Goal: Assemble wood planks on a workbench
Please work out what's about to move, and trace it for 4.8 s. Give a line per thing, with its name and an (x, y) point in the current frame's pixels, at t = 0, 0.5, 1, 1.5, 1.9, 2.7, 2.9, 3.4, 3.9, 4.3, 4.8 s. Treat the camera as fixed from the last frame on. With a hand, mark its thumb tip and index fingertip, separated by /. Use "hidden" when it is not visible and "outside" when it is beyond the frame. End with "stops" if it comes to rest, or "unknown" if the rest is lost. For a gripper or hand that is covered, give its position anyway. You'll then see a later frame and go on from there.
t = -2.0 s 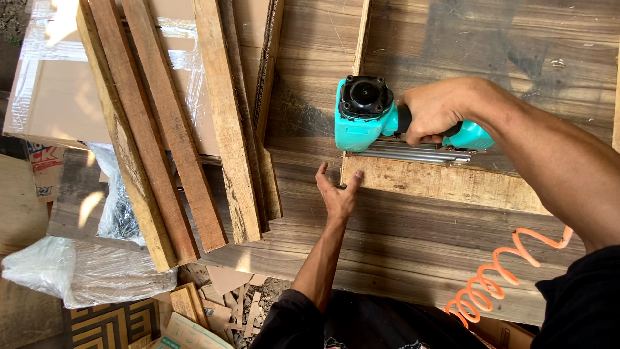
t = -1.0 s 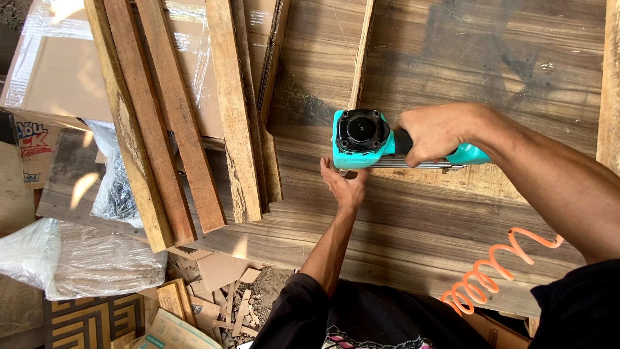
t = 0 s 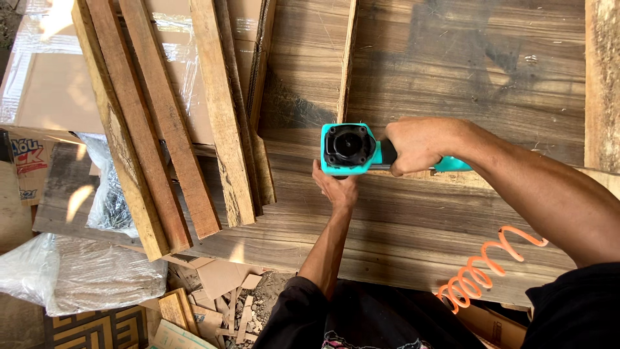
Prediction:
teal pneumatic nail gun: (374, 151) (379, 128) (375, 134) (374, 138) (381, 114) (372, 123) (376, 124) (377, 123) (434, 154) (510, 189) outside
left hand: (359, 164)/(316, 158) (359, 161)/(335, 156) (360, 163)/(319, 154) (359, 165)/(317, 154) (358, 159)/(323, 142) (359, 161)/(319, 142) (359, 162)/(317, 143) (359, 161)/(329, 146) (352, 160)/(332, 149) (453, 187)/(435, 155) outside
right hand: (394, 175)/(402, 162) (393, 160)/(412, 150) (392, 157)/(408, 149) (394, 163)/(400, 148) (398, 149)/(410, 138) (388, 149)/(402, 140) (392, 148)/(405, 140) (383, 156)/(391, 142) (445, 184)/(453, 157) (507, 224)/(521, 195) outside

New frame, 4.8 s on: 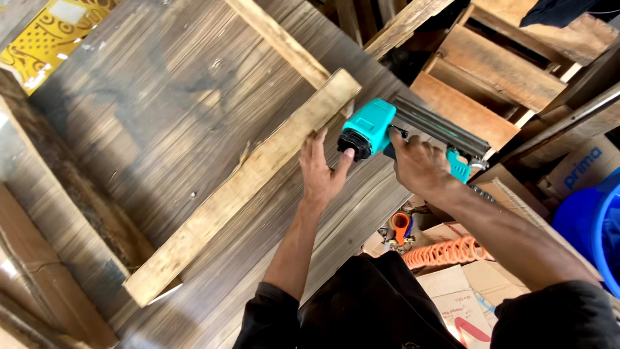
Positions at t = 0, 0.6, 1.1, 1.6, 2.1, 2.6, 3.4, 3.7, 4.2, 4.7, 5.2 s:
teal pneumatic nail gun: (395, 134) (408, 136) (412, 136) (412, 136) (412, 136) (412, 136) (411, 139) (412, 138) (407, 139) (398, 153) (385, 86)
pale wide plank with saw marks: (247, 184) (243, 186) (237, 211) (224, 230) (222, 231) (221, 232) stops
light tan wooden plank: (266, 29) (270, 10) (271, 36) (274, 65) (272, 69) (274, 75) (260, 61) stops
left hand: (350, 151)/(327, 127) (362, 85)/(325, 76) (353, 120)/(319, 102) (334, 146)/(304, 121) (330, 141)/(314, 135) (328, 137)/(313, 135) (360, 168)/(315, 116) (352, 171)/(320, 121) (352, 154)/(315, 118) (309, 151)/(313, 148) (299, 137)/(302, 129)
right hand: (401, 160)/(396, 131) (385, 161)/(398, 132) (345, 147)/(345, 126) (336, 166)/(340, 157) (340, 162)/(344, 157) (342, 165)/(347, 160) (388, 160)/(409, 116) (392, 169)/(414, 132) (393, 156)/(411, 147) (401, 179)/(408, 179) (386, 111)/(380, 92)

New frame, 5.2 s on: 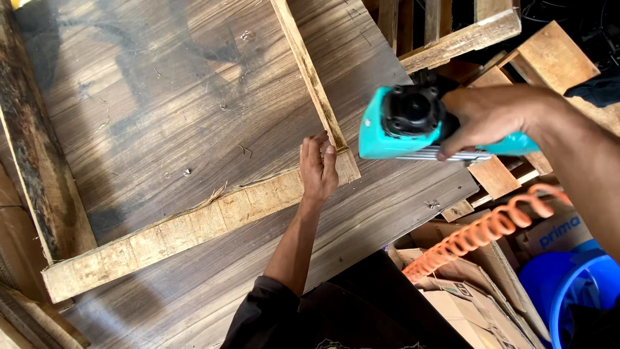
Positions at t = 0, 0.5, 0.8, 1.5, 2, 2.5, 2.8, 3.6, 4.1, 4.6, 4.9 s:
teal pneumatic nail gun: (436, 126) (367, 84) (358, 75) (359, 70) (359, 64) (378, 101) (381, 108) (380, 114) stops
left hand: (327, 149)/(331, 140) (329, 147)/(332, 124) (335, 144)/(338, 129) (341, 144)/(336, 127) (336, 149)/(329, 121) (334, 154)/(336, 126) (340, 159)/(346, 138) (342, 162)/(350, 142) stops
right hand: (437, 159)/(431, 133) (383, 100)/(402, 89) (374, 91)/(390, 78) (371, 86)/(382, 76) (386, 82)/(397, 70) (409, 120)/(421, 109) (408, 131)/(417, 118) (407, 135)/(419, 126) stops

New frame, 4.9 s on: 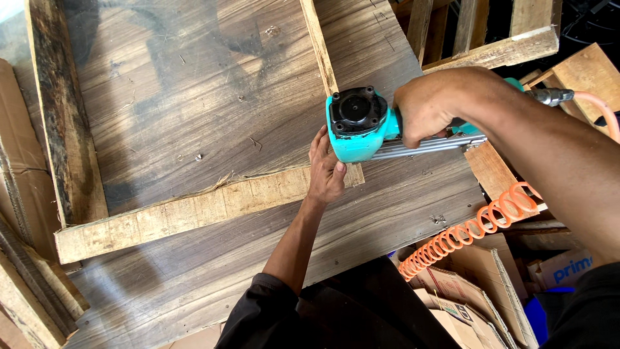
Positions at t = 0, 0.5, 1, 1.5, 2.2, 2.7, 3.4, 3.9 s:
teal pneumatic nail gun: (389, 123) (398, 131) (417, 161) (409, 163) (406, 163) (414, 141) (403, 142) (404, 142)
left hand: (342, 164)/(357, 148) (347, 169)/(357, 150) (350, 181)/(353, 142) (351, 190)/(351, 139) (348, 188)/(351, 138) (354, 180)/(346, 135) (351, 177)/(335, 132) (353, 176)/(334, 131)
right hand: (413, 147)/(426, 140) (419, 157)/(424, 143) (444, 179)/(450, 172) (432, 182)/(431, 168) (432, 181)/(428, 165) (441, 172)/(444, 151) (426, 168)/(425, 145) (428, 167)/(426, 146)

